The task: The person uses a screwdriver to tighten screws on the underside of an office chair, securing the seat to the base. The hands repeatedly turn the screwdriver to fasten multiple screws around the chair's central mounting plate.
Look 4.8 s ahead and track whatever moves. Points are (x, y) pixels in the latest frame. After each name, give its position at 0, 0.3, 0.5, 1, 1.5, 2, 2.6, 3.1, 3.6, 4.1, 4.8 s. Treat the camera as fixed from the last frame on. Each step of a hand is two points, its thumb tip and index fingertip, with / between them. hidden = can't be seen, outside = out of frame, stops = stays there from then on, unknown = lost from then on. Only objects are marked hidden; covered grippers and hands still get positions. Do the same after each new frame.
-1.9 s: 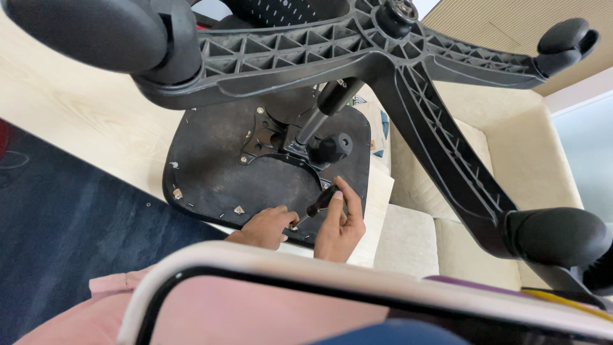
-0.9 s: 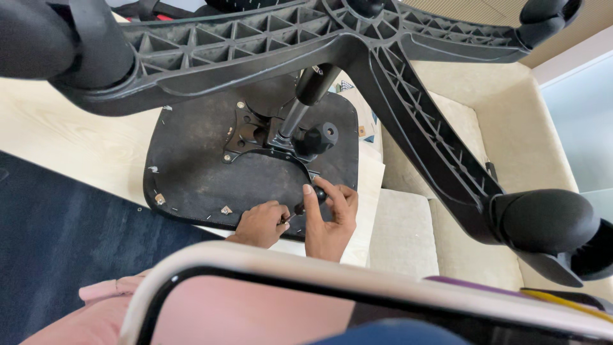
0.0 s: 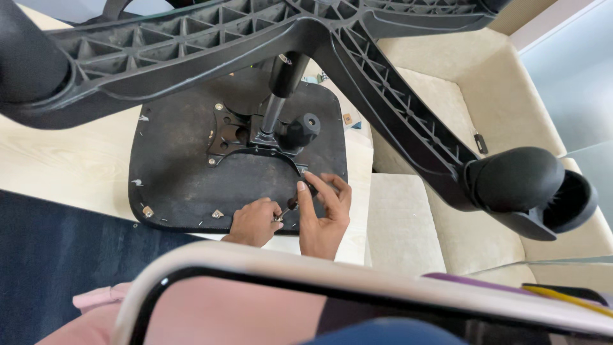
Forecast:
black-handled screwdriver: (295, 201) (301, 201) (297, 202) (295, 207) (293, 201) (288, 199) (290, 196) (294, 188) (299, 191) (310, 203) (311, 194)
left hand: (280, 225)/(278, 218) (279, 224)/(275, 216) (279, 224)/(275, 215) (281, 225)/(279, 217) (283, 222)/(279, 215) (281, 222)/(276, 215) (280, 222)/(277, 214) (281, 221)/(278, 213) (314, 216)/(307, 187) (310, 208)/(307, 183) (306, 208)/(307, 188)
right hand: (300, 189)/(307, 175) (316, 192)/(316, 172) (303, 188)/(309, 174) (297, 190)/(302, 177) (295, 183)/(298, 169) (290, 179)/(291, 163) (297, 180)/(295, 165) (290, 185)/(296, 167) (286, 189)/(299, 181) (292, 203)/(299, 188) (309, 197)/(310, 174)

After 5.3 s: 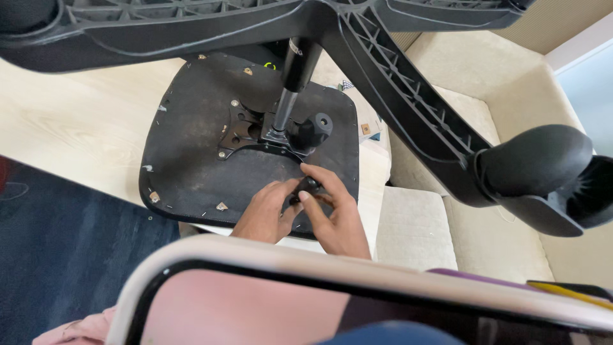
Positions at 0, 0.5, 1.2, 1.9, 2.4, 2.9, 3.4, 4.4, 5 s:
left hand: (303, 207)/(305, 184) (303, 209)/(305, 187) (309, 206)/(306, 182) (314, 199)/(311, 178) (312, 205)/(310, 179) (312, 204)/(310, 184) (312, 203)/(305, 180) (303, 205)/(304, 181) (304, 210)/(305, 187)
right hand: (301, 196)/(303, 170) (304, 190)/(304, 169) (303, 186)/(313, 176) (311, 188)/(311, 167) (307, 192)/(310, 171) (302, 187)/(307, 171) (305, 185)/(321, 176) (296, 194)/(310, 177) (297, 204)/(297, 181)

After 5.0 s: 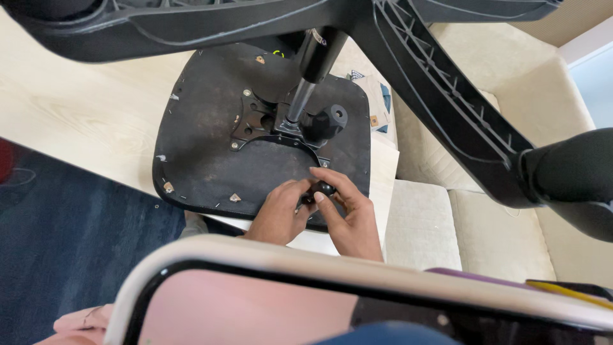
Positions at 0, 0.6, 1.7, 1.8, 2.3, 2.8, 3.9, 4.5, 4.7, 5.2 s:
left hand: (317, 205)/(319, 182) (323, 207)/(320, 184) (324, 205)/(318, 192) (319, 211)/(313, 198) (300, 214)/(296, 213) (299, 213)/(296, 212) (301, 216)/(295, 213) stops
right hand: (314, 199)/(314, 176) (309, 194)/(319, 177) (326, 178)/(342, 175) (328, 176)/(343, 176) (320, 177)/(337, 175) (320, 188)/(327, 170) (319, 175)/(326, 160) (317, 182)/(325, 168) (324, 182)/(325, 161) (327, 184)/(330, 161)

